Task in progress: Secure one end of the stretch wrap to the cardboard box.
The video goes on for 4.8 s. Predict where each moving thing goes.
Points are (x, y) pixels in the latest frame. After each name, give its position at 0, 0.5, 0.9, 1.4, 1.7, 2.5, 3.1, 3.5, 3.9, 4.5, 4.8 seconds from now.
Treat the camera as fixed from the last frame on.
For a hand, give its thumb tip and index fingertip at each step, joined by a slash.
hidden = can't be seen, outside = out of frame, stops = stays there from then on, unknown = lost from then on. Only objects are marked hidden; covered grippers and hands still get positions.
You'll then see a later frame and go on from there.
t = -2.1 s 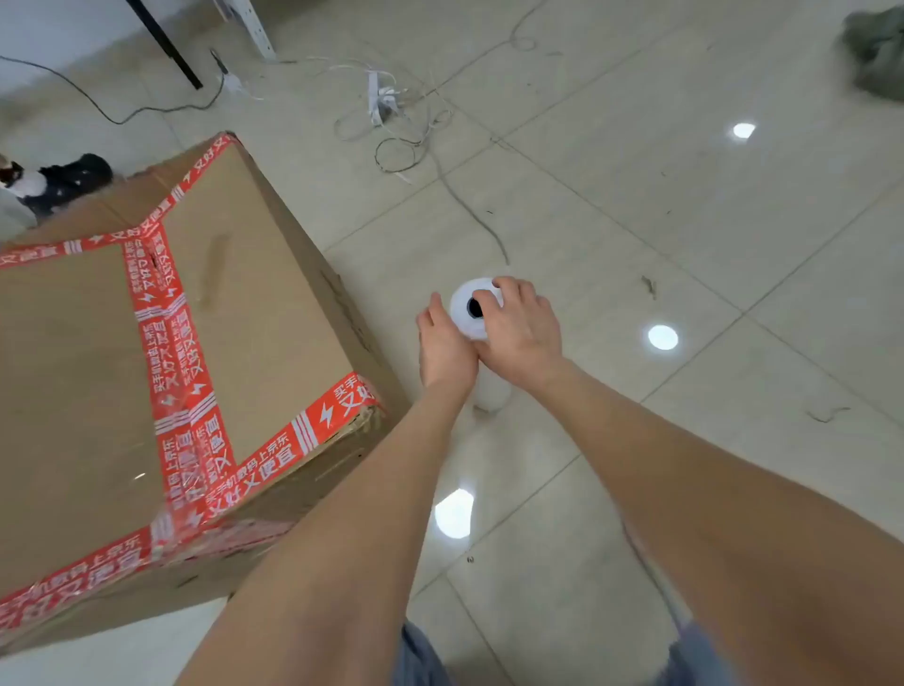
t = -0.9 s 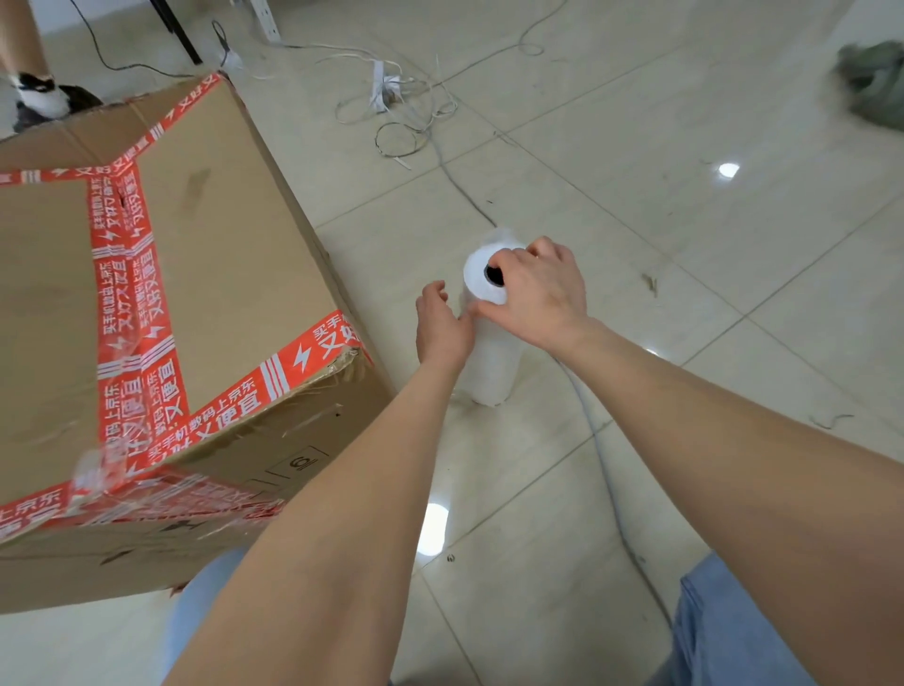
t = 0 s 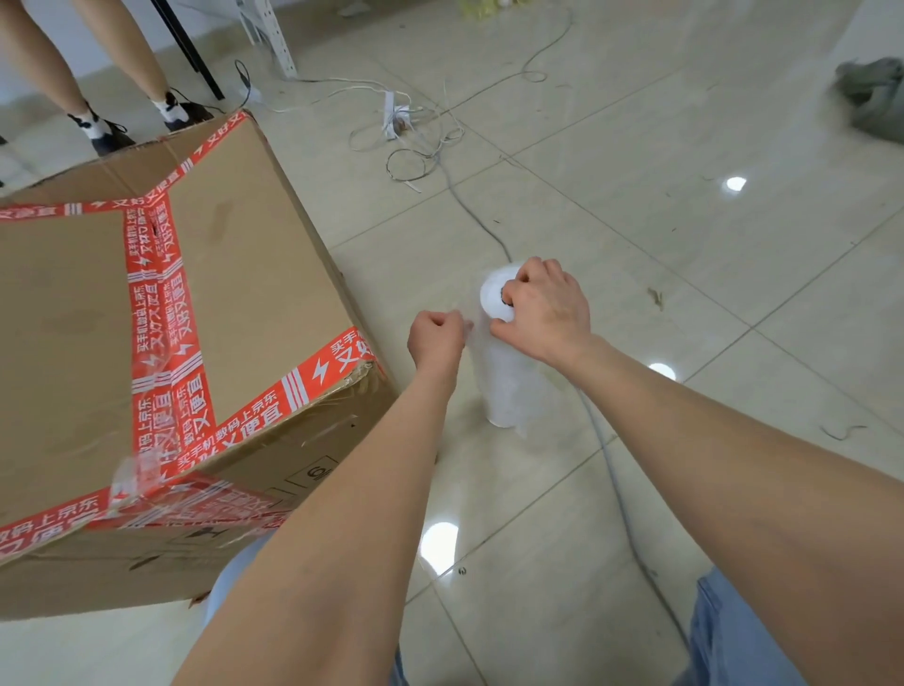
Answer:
white stretch wrap roll: (506, 344) (503, 348) (507, 358) (511, 365) (528, 416) (545, 432) stops
left hand: (451, 323)/(460, 326) (461, 329)/(464, 333) (424, 341)/(441, 335) (449, 355)/(471, 359) (457, 383)/(479, 384) (410, 480)/(420, 485) (389, 460)/(401, 470) (403, 441)/(410, 448) (381, 451)/(387, 459) (331, 477)/(324, 496) (291, 472)/(291, 478)
right hand: (494, 315)/(508, 299) (475, 316)/(508, 269) (482, 341)/(490, 283) (493, 368)/(505, 307) (505, 426)/(524, 359) (460, 469)/(444, 447) (458, 528)/(472, 487) (446, 582)/(477, 540) (449, 521)/(447, 510) (398, 419)/(387, 421) (424, 406)/(409, 399)

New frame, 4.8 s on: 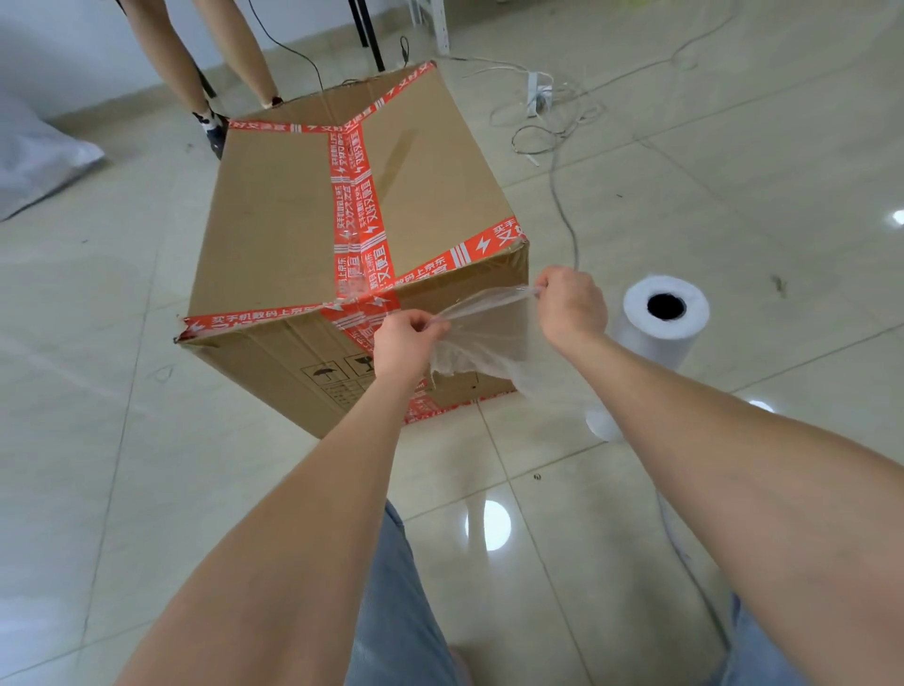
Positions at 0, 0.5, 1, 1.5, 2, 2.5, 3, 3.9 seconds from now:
left hand: (445, 319)/(444, 324) (470, 350)/(469, 353) (438, 319)/(440, 321) (440, 324)/(441, 327) (451, 308)/(453, 309) (440, 294)/(438, 301) (422, 324)/(431, 328) (472, 338)/(514, 310)
right hand: (556, 290)/(542, 288) (555, 314)/(547, 311) (542, 280)/(538, 274) (504, 345)/(506, 349) (555, 282)/(545, 282) (543, 267)/(538, 268) (539, 257)/(539, 252) (546, 282)/(552, 281)

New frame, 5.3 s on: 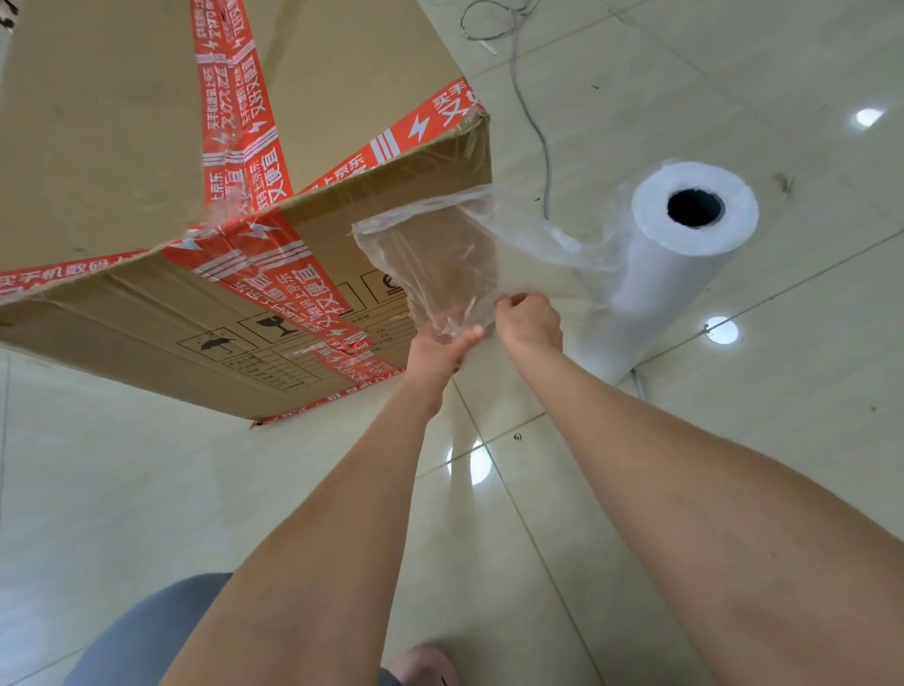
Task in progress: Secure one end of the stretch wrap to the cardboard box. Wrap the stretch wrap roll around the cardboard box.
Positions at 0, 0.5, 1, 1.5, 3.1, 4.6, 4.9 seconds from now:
left hand: (482, 329)/(466, 315) (448, 365)/(452, 361) (435, 361)/(432, 362) (443, 354)/(443, 366) (451, 341)/(497, 325) (508, 208)/(546, 106) (567, 180)/(575, 87)
right hand: (507, 296)/(505, 305) (493, 338)/(486, 351) (475, 365)/(476, 375) (476, 350)/(476, 349) (499, 343)/(494, 341) (569, 138)/(552, 119) (592, 117)/(578, 99)

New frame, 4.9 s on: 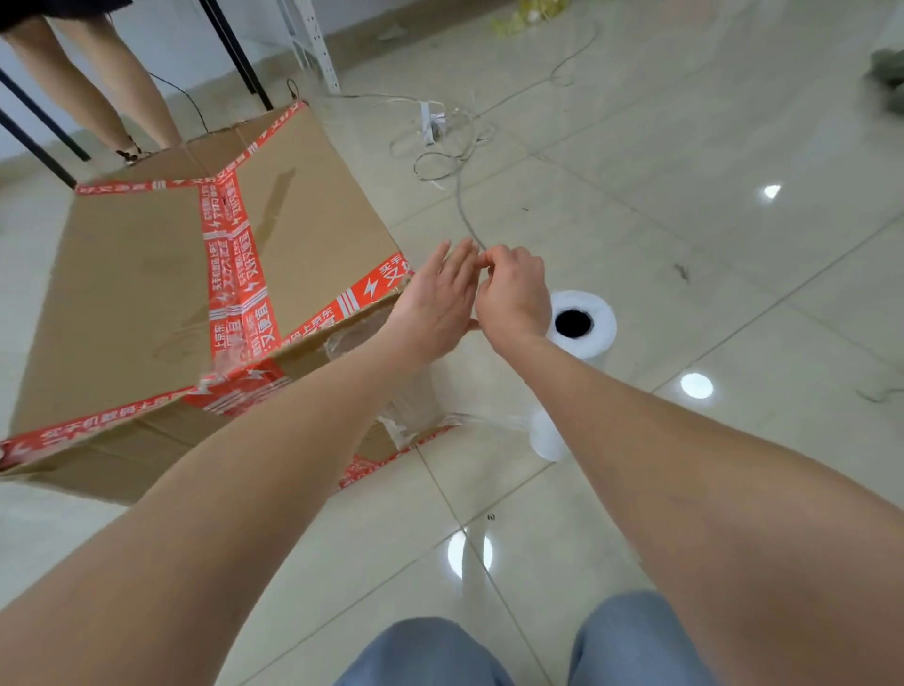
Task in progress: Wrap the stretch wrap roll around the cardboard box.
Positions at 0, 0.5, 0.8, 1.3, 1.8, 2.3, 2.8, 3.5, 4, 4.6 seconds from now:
white stretch wrap roll: (572, 348) (563, 390) (568, 391) (545, 339) (486, 280) (485, 265) (481, 260) (454, 241) (459, 237) (425, 222)
left hand: (483, 311)/(479, 250) (555, 304)/(559, 283) (564, 311)/(565, 295) (533, 278)/(533, 275) (462, 224)/(463, 223) (455, 217)/(451, 212) (456, 206)/(455, 209) (430, 189)/(420, 197) (427, 180)/(432, 184) (397, 169)/(397, 171)
right hand: (492, 269)/(483, 256) (570, 306)/(585, 288) (568, 330)/(588, 310) (559, 281)/(554, 291) (492, 221)/(486, 228) (475, 217)/(482, 220) (482, 201)/(475, 210) (445, 180)/(442, 188) (445, 185)/(446, 194) (415, 171)/(416, 178)

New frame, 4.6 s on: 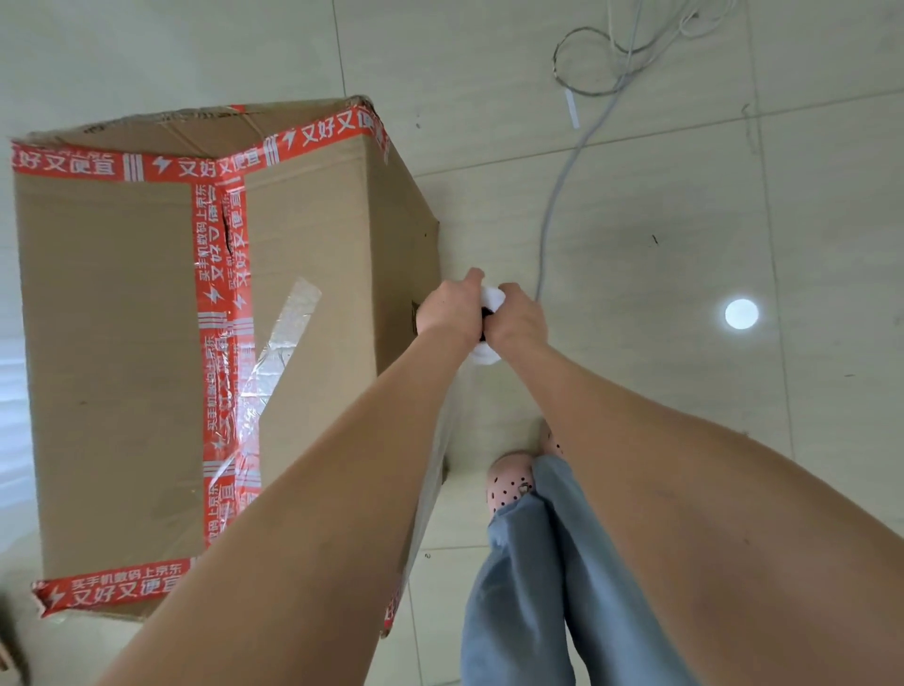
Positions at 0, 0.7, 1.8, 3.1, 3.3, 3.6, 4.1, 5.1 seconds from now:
white stretch wrap roll: (486, 324) (495, 284) (475, 203) (461, 106) (462, 101) (445, 78) (408, 69) (370, 19)
left hand: (466, 308)/(473, 278) (474, 271)/(472, 265) (457, 192)/(448, 184) (443, 89)/(439, 86) (438, 83)/(437, 72) (423, 66)/(429, 62) (389, 53)/(374, 48) (347, 12)/(339, 19)
right hand: (491, 312)/(492, 305) (507, 276)/(511, 253) (481, 199)/(480, 193) (470, 81)/(459, 77) (468, 90)/(474, 92) (464, 61)/(450, 61) (414, 59)/(427, 48) (379, 2)/(380, 10)

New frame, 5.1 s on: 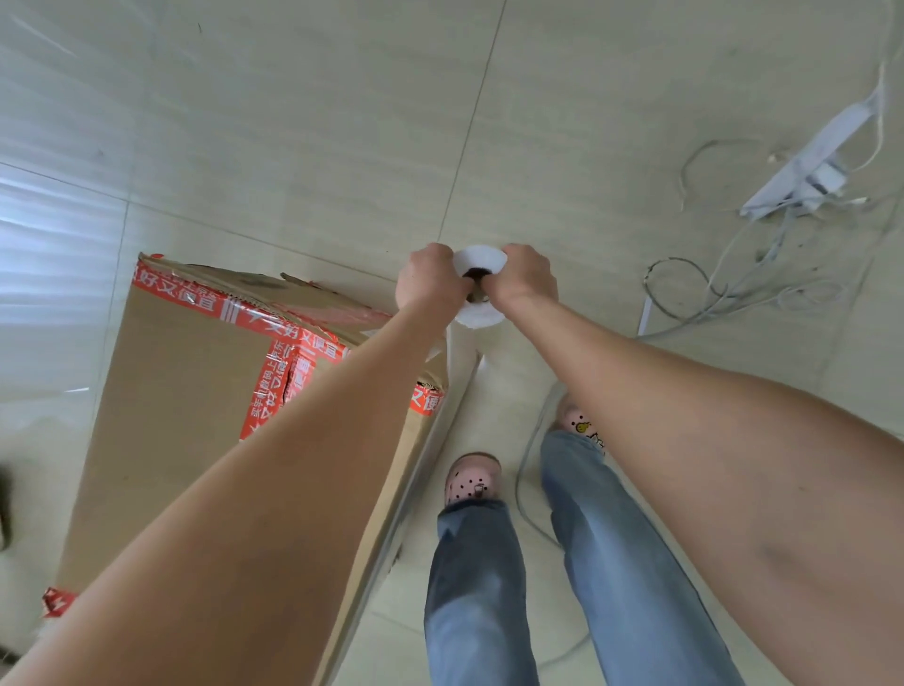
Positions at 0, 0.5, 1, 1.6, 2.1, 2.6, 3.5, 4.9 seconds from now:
white stretch wrap roll: (477, 286) (452, 264) (419, 236) (403, 224) (366, 216) (324, 219) (274, 228) (194, 215)
left hand: (459, 282)/(451, 275) (432, 257)/(432, 255) (398, 231)/(397, 221) (388, 216)/(375, 201) (342, 215)/(337, 213) (311, 215)/(301, 213) (257, 228)/(243, 237) (177, 221)/(164, 231)
right hand: (491, 279)/(492, 270) (460, 254)/(476, 227) (424, 222)/(416, 199) (411, 212)/(402, 199) (371, 212)/(373, 200) (326, 204)/(305, 185) (269, 212)/(275, 190) (191, 196)/(180, 197)

